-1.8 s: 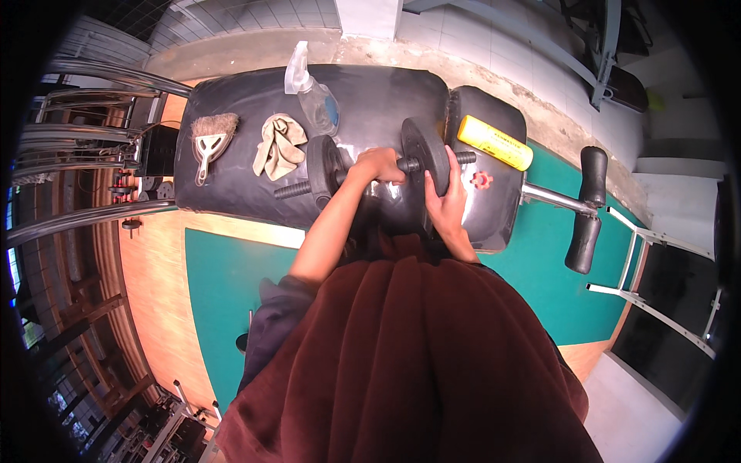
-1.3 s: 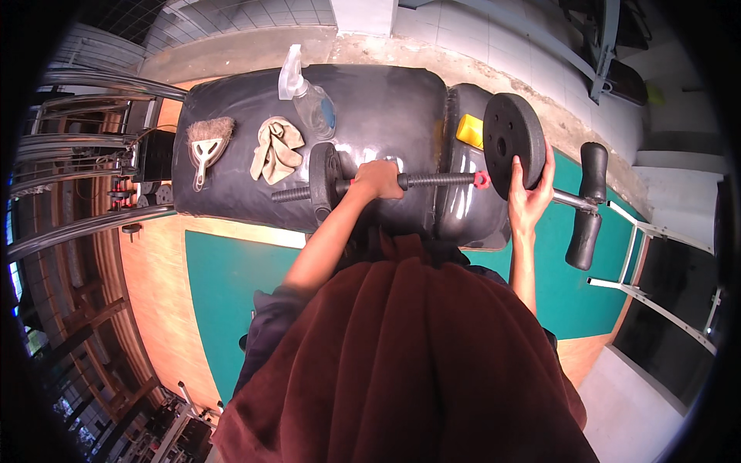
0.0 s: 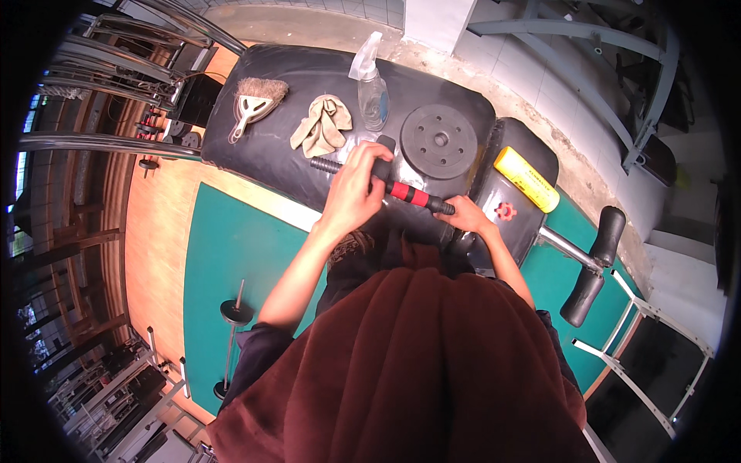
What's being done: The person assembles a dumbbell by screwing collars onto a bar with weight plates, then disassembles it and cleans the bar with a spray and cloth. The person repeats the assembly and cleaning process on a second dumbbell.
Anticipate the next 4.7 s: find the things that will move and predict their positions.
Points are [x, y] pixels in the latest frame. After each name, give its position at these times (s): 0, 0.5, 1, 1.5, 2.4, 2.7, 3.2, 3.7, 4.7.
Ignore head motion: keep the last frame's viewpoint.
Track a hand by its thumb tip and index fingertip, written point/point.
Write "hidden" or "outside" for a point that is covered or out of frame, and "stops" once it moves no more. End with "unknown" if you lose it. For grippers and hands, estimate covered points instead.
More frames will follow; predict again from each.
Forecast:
dumbbell bar with red and black grip: [406, 192] [410, 187] [408, 194] [403, 197] [409, 204] [410, 198] [409, 201] [414, 204] [399, 208]
black weight plate: [379, 171] [375, 172] [372, 177] [366, 174] [377, 188] [377, 181] [377, 182] [387, 185] [365, 183]
left hand: [373, 183]/[381, 161] [353, 175]/[362, 153] [343, 181]/[350, 178] [329, 174]/[336, 176] [362, 180]/[352, 166] [364, 169]/[354, 164] [361, 167]/[357, 168] [375, 169]/[366, 164] [356, 161]/[352, 166]
right hand: [439, 217]/[445, 217] [444, 209]/[444, 206] [432, 221]/[440, 224] [430, 221]/[431, 206] [435, 223]/[431, 206] [434, 218]/[437, 205] [416, 218]/[421, 209] [415, 217]/[424, 221] [395, 196]/[395, 207]

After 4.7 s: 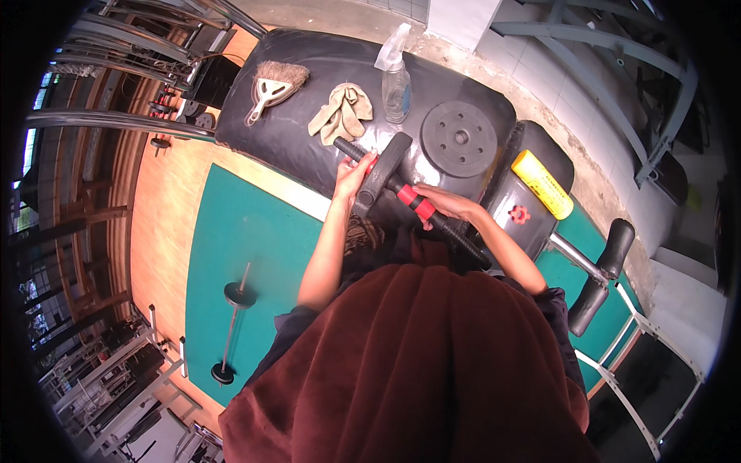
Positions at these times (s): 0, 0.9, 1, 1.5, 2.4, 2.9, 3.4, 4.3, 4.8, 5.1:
dumbbell bar with red and black grip: [415, 203] [425, 201] [426, 201] [417, 208] [444, 222] [440, 217] [439, 218] [448, 226] [438, 211] [439, 227]
black weight plate: [382, 175] [406, 181] [409, 181] [388, 181] [418, 193] [422, 195] [422, 199] [417, 198] [413, 192] [410, 197]
red star-shaped screw collar: [369, 166] [387, 169] [389, 168] [375, 166] [403, 180] [404, 182] [403, 184] stops
left hand: [374, 151]/[369, 156] [395, 158]/[361, 153] [396, 157]/[361, 152] [373, 155]/[375, 155] [404, 169]/[413, 171] [407, 173]/[399, 167] [408, 175]/[396, 173] [397, 169]/[388, 171] [399, 165]/[387, 165] [402, 172]/[400, 171]
right hand: [412, 190]/[411, 201] [412, 201]/[416, 200] [414, 199]/[420, 190] [405, 194]/[405, 200] [429, 213]/[428, 217] [430, 213]/[437, 204] [426, 220]/[427, 224] [431, 209]/[422, 215] [428, 216]/[428, 209] [422, 218]/[421, 229]

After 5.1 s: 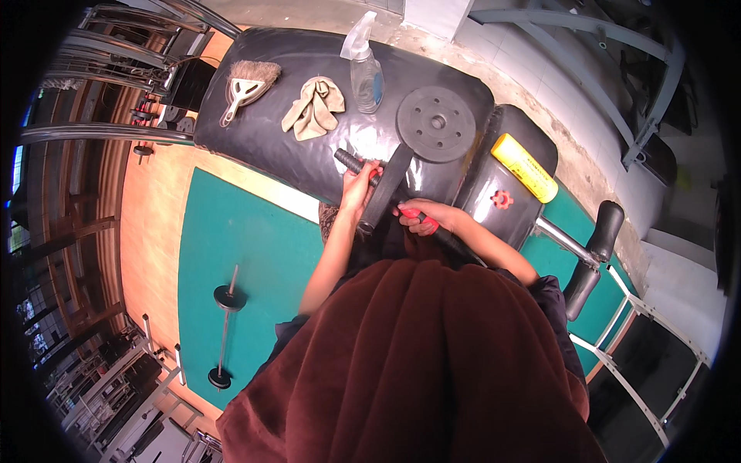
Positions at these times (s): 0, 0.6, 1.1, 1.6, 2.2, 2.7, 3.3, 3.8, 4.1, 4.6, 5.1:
dumbbell bar with red and black grip: [418, 216] [421, 214] [426, 215] [431, 224] [429, 220] [425, 205] [421, 212] [423, 214] [422, 217] [419, 222] [421, 227]
black weight plate: [387, 188] [397, 190] [397, 188] [408, 193] [404, 191] [405, 187] [398, 195] [400, 196] [399, 197] [399, 201] [396, 206]
left hand: [377, 162]/[375, 161] [380, 158]/[378, 158] [377, 156]/[375, 155] [387, 160]/[376, 159] [383, 158]/[380, 157] [376, 150]/[369, 154] [374, 166]/[371, 179] [360, 172]/[374, 163] [359, 179]/[360, 169] [380, 165]/[366, 164] [354, 183]/[365, 174]
right hand: [400, 207]/[400, 219] [410, 195]/[409, 217] [407, 199]/[409, 219] [411, 216]/[414, 222] [412, 209]/[413, 219] [410, 208]/[417, 206] [408, 218]/[411, 206] [408, 220]/[412, 222] [407, 220]/[413, 225] [407, 223]/[414, 210] [410, 230]/[410, 214]

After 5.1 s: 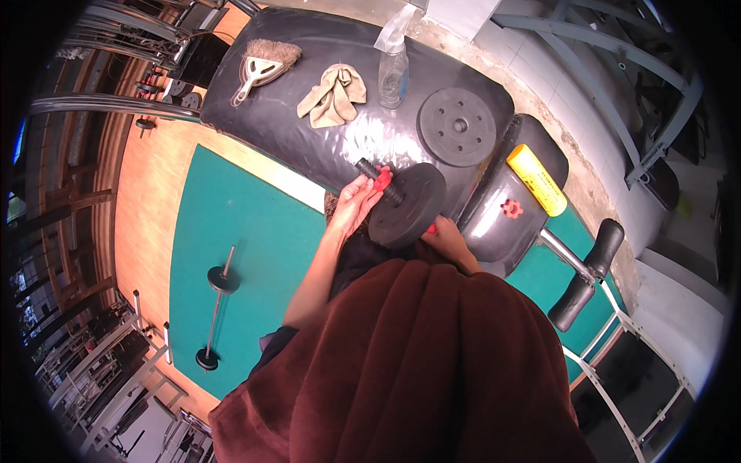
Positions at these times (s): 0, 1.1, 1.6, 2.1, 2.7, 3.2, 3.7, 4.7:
dumbbell bar with red and black grip: [431, 228] [436, 226] [432, 222] [436, 219] [433, 219] [438, 215] [429, 205] [424, 197]
black weight plate: [408, 205] [418, 199] [416, 198] [419, 197] [416, 197] [420, 195] [412, 186] [405, 175]
red star-shaped screw collar: [382, 179] [391, 170] [387, 168] [392, 167] [392, 168] [395, 164] [382, 154] [379, 144]
left hand: [369, 178]/[381, 170] [353, 155]/[395, 156] [375, 168]/[384, 161] [400, 159]/[390, 164] [390, 161]/[398, 163] [392, 170]/[392, 154] [390, 148]/[381, 152] [386, 141]/[377, 147]
right hand: [420, 230]/[421, 214] [424, 224]/[430, 212] [421, 221]/[426, 209] [427, 223]/[435, 215] [425, 224]/[430, 215] [427, 219]/[428, 210] [419, 207]/[430, 194] [413, 198]/[427, 188]

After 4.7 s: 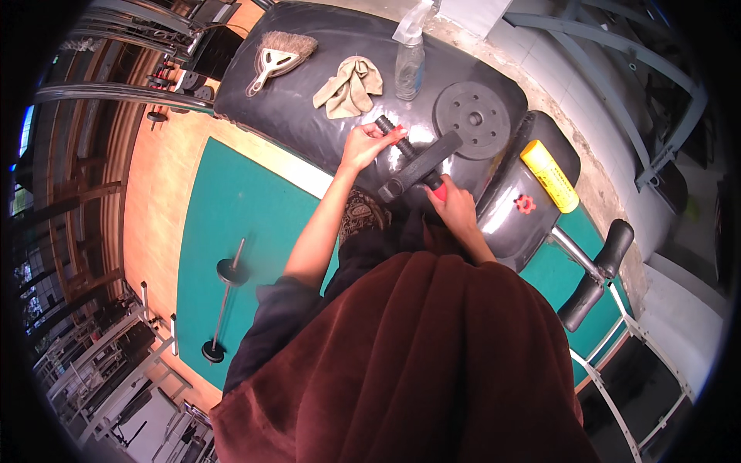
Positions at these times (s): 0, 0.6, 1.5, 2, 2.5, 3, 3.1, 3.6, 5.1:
dumbbell bar with red and black grip: [439, 190] [440, 191] [438, 194] [438, 193] [440, 195] [444, 202] [444, 202] [442, 205] [394, 202]
black weight plate: [420, 167] [423, 167] [422, 171] [423, 171] [434, 167] [432, 163] [432, 164] [429, 171] [391, 162]
red star-shaped screw collar: [395, 135] [397, 134] [396, 137] [395, 138] [396, 140] [395, 138] [399, 137] [398, 141] [384, 121]
left hand: [402, 133]/[393, 139] [398, 125]/[385, 147] [395, 135]/[397, 127] [408, 120]/[391, 143] [427, 182]/[399, 146] [443, 180]/[401, 145] [445, 182]/[401, 143] [433, 201]/[394, 151] [348, 164]/[399, 168]
right hand: [427, 190]/[442, 180] [428, 189]/[442, 179] [427, 192]/[441, 183] [428, 193]/[443, 183] [426, 199]/[435, 190] [429, 127]/[451, 119] [397, 143]/[421, 125] [389, 147]/[395, 144] [376, 117]/[385, 107]

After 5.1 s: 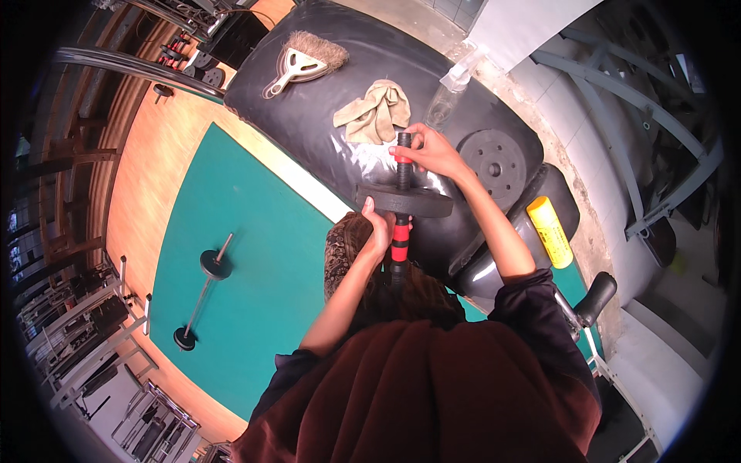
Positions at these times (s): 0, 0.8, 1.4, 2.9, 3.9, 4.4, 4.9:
left hand: [362, 196]/[409, 205] [356, 203]/[404, 204] [352, 215]/[387, 199] [367, 206]/[407, 205] [358, 202]/[398, 202] [367, 198]/[407, 207] [366, 194]/[402, 202]
right hand: [397, 151]/[406, 139] [388, 149]/[387, 138] [381, 164]/[387, 139] [396, 149]/[394, 124] [391, 152]/[388, 133] [407, 147]/[401, 137] [397, 150]/[419, 134]

